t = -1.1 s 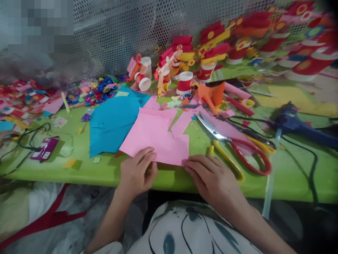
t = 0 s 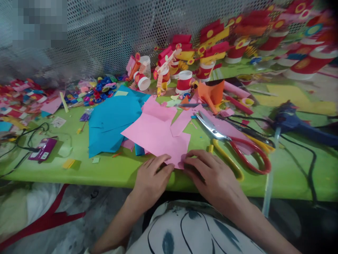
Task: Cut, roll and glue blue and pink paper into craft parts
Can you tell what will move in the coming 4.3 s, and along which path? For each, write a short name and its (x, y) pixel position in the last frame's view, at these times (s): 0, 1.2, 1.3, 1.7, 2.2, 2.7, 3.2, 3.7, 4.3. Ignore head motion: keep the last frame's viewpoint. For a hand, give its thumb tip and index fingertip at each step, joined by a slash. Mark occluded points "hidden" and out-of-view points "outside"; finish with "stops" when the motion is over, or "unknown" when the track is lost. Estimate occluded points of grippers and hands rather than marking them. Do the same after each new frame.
pink paper sheet: (157, 138) (166, 139) (170, 143) (188, 136) (188, 139) (189, 137) (189, 137) (186, 135) (186, 135)
left hand: (169, 167)/(175, 165) (156, 174)/(157, 175) (156, 178)/(156, 178) (157, 160)/(161, 162) (159, 164)/(166, 163) (163, 166)/(165, 162) (165, 161)/(164, 164) (164, 159)/(161, 164) (165, 159)/(161, 165)
right hand: (187, 165)/(183, 162) (198, 163)/(188, 155) (206, 165)/(192, 161) (210, 168)/(199, 160) (206, 170)/(201, 161) (207, 169)/(200, 166) (206, 166)/(203, 165) (203, 161)/(203, 163) (204, 161)/(200, 157)

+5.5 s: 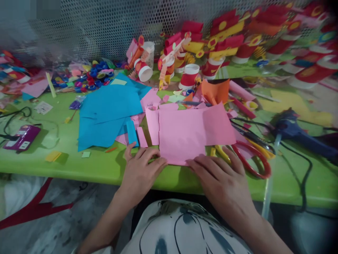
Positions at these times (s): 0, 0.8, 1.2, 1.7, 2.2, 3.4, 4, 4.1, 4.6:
pink paper sheet: (189, 133) (185, 132) (185, 132) (183, 131) (182, 132) (182, 134) (178, 137) (179, 138) (183, 138)
left hand: (164, 161)/(166, 162) (164, 158)/(161, 162) (162, 158)/(163, 161) (164, 160)/(163, 160) (164, 160)/(163, 159) (160, 160)/(163, 154) (161, 169)/(161, 152) (162, 171)/(163, 155) (158, 173)/(167, 169)
right hand: (198, 166)/(189, 162) (193, 160)/(190, 160) (192, 158)/(190, 158) (195, 157)/(191, 151) (191, 158)/(185, 157) (192, 163)/(184, 159) (193, 165)/(184, 161) stops

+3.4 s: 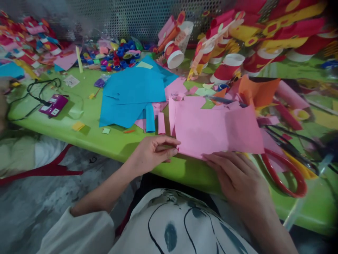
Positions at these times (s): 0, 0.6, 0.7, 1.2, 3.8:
pink paper sheet: (209, 130) (203, 132) (204, 133) (209, 134) (220, 139)
left hand: (179, 151)/(182, 146) (179, 160)/(181, 143) (180, 162)/(183, 147) (175, 163)/(184, 161) (186, 148)/(183, 150)
right hand: (211, 162)/(204, 156) (214, 165)/(204, 158) (213, 165)/(203, 158) (212, 165)/(200, 158) (222, 157)/(218, 160)

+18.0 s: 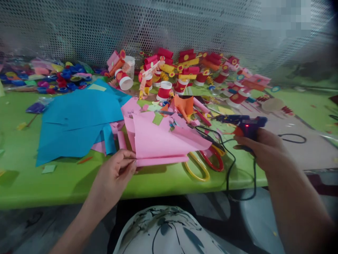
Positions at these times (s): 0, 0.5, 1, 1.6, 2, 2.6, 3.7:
dark blue hot glue gun: (247, 126) (234, 125) (229, 134) stops
right hand: (232, 134)/(240, 132) (236, 131)/(236, 125) (236, 137)/(234, 131) (188, 161)/(189, 157) (185, 164)/(184, 158) (186, 169)/(186, 165) (187, 168)/(193, 157)

